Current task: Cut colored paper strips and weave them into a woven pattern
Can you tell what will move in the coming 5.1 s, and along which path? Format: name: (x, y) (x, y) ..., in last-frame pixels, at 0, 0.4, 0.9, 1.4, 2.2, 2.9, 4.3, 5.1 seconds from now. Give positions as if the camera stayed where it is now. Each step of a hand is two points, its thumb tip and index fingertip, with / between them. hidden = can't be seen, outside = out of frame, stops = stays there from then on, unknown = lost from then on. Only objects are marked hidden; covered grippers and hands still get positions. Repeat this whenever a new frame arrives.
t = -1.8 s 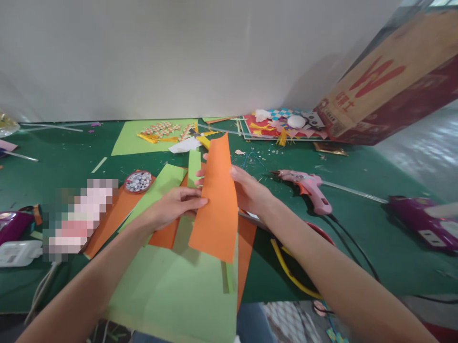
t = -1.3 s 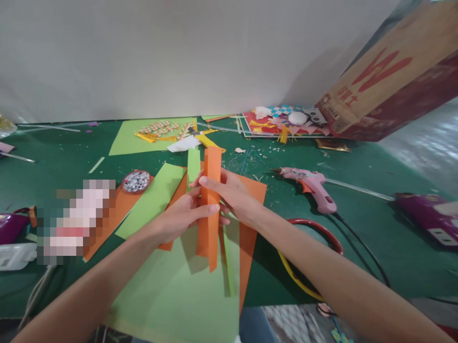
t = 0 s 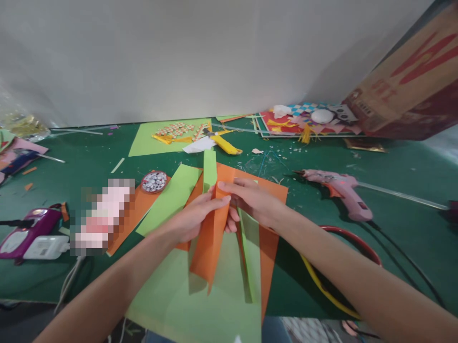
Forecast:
left hand: (236, 197)/(232, 208) (234, 194)/(234, 207) (237, 192)/(237, 213) (235, 190)/(238, 220) (232, 190)/(239, 222) (232, 193)/(236, 224) (236, 192)/(240, 214) (237, 191)/(243, 208)
right hand: (214, 184)/(223, 199) (222, 175)/(232, 186) (219, 177)/(232, 188) (220, 178)/(230, 188) (221, 178)/(229, 188) (222, 174)/(232, 188) (224, 177)/(227, 186) (222, 177)/(224, 186)

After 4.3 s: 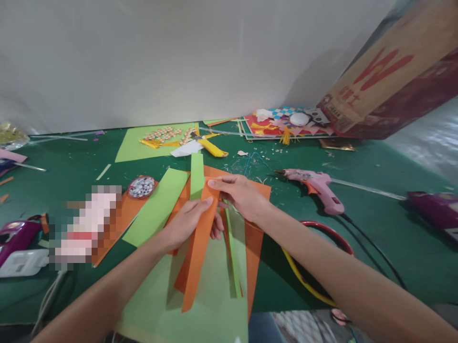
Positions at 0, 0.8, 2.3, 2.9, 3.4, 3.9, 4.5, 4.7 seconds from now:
left hand: (219, 196)/(224, 216) (219, 194)/(227, 210) (212, 194)/(222, 212) (217, 197)/(222, 216) (218, 196)/(221, 217) (206, 191)/(211, 213) (203, 193)/(205, 210) (202, 193)/(205, 209)
right hand: (206, 181)/(211, 190) (204, 181)/(208, 190) (205, 187)/(210, 193) (203, 193)/(211, 200) (203, 191)/(211, 198) (203, 190)/(215, 197) (199, 194)/(214, 203) (199, 194)/(216, 203)

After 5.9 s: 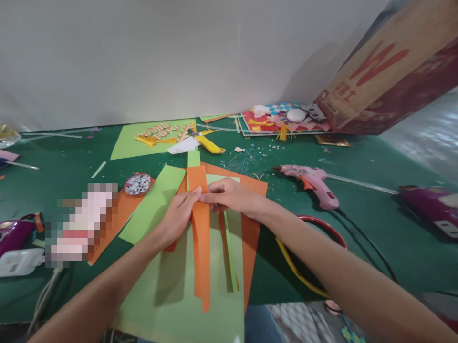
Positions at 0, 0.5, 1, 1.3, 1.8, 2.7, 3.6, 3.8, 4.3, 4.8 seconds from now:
wide orange paper strip: (201, 233) (199, 228) (193, 214) (195, 200) (195, 201) (197, 200) (190, 180) (188, 178) (188, 177) (187, 172)
left hand: (203, 187)/(209, 208) (200, 185)/(203, 207) (185, 176)/(174, 195) (198, 182)/(192, 202) (195, 180)/(193, 200) (200, 182)/(198, 201) (195, 179)/(186, 198) (194, 179)/(186, 197) (196, 180)/(182, 197) (199, 177)/(179, 197)
right hand: (194, 202)/(212, 206) (192, 205)/(210, 212) (192, 218)/(214, 222) (194, 204)/(210, 209) (193, 204)/(210, 208) (192, 205)/(212, 207) (191, 205)/(208, 209) (192, 208)/(207, 210) stops

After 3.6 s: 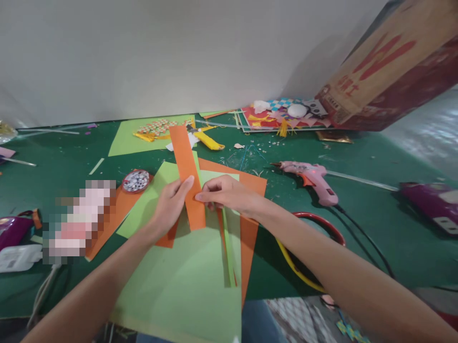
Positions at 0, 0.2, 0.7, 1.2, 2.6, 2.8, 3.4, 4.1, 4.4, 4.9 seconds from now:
wide orange paper strip: (188, 176) (186, 175) (186, 173) (185, 168) (203, 190) (204, 190) (201, 200) (197, 221) (194, 227) (192, 230)
left hand: (193, 175)/(184, 194) (192, 175)/(184, 193) (194, 176)/(179, 193) (197, 173)/(176, 193) (200, 173)/(220, 202) (201, 173)/(219, 203) (203, 179)/(212, 210) (213, 194)/(220, 214) (211, 193)/(218, 207) (211, 196)/(215, 214)
right hand: (188, 202)/(206, 205) (189, 204)/(205, 206) (190, 206)/(204, 207) (188, 205)/(205, 210) (198, 186)/(216, 197) (198, 189)/(213, 197) (192, 199)/(207, 199) (195, 182)/(225, 188) (195, 185)/(222, 193) (201, 176)/(214, 185)

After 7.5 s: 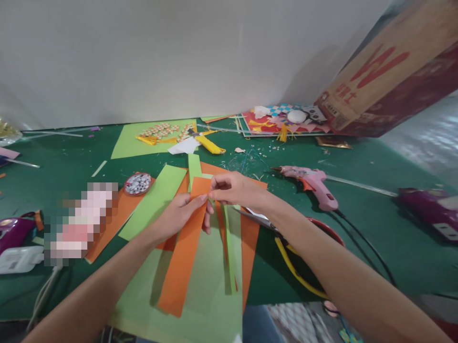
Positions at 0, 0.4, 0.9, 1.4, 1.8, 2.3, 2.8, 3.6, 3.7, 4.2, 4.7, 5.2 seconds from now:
wide orange paper strip: (186, 244) (182, 249) (180, 249) (195, 235) (217, 249) (211, 239) (209, 239) (203, 227) (203, 222) (200, 212) (199, 202) (188, 194)
left hand: (207, 195)/(211, 215) (212, 200)/(209, 221) (212, 201)/(209, 223) (208, 187)/(214, 206) (205, 188)/(197, 204) (195, 182)/(186, 195) (193, 181)/(182, 195) (191, 178)/(181, 193) (197, 183)/(188, 195) (197, 183)/(185, 197) (206, 186)/(201, 195) (193, 178)/(187, 189)
right hand: (209, 196)/(216, 196) (213, 196)/(222, 197) (220, 189)/(222, 191) (209, 186)/(211, 189) (209, 193)/(214, 194) (206, 197)/(210, 199) (206, 200)/(211, 201) (206, 201)/(212, 202) (207, 196)/(213, 197) (207, 198)/(212, 200) (207, 195)/(212, 196) (204, 203)/(206, 205)

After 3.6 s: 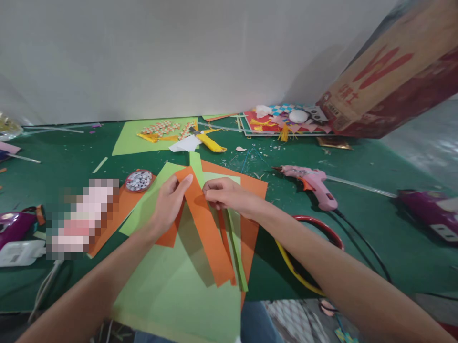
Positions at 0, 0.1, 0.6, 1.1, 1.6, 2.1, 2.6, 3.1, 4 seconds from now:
wide orange paper strip: (204, 224) (204, 218) (201, 209) (200, 199) (189, 191) (194, 194) (192, 192) (186, 187) (180, 172)
left hand: (193, 175)/(182, 190) (199, 180)/(189, 192) (199, 180)/(186, 194) (208, 183)/(202, 192) (194, 175)/(188, 186) (201, 180)/(194, 191) (197, 178)/(186, 191) (190, 171)/(185, 184) (190, 174)/(184, 184)
right hand: (207, 198)/(213, 199) (208, 193)/(214, 195) (208, 195)/(213, 197) (208, 192)/(213, 194) (205, 200)/(207, 202) (204, 195)/(207, 197) (204, 204)/(209, 204) (202, 211)/(210, 211) (204, 213)/(210, 214)

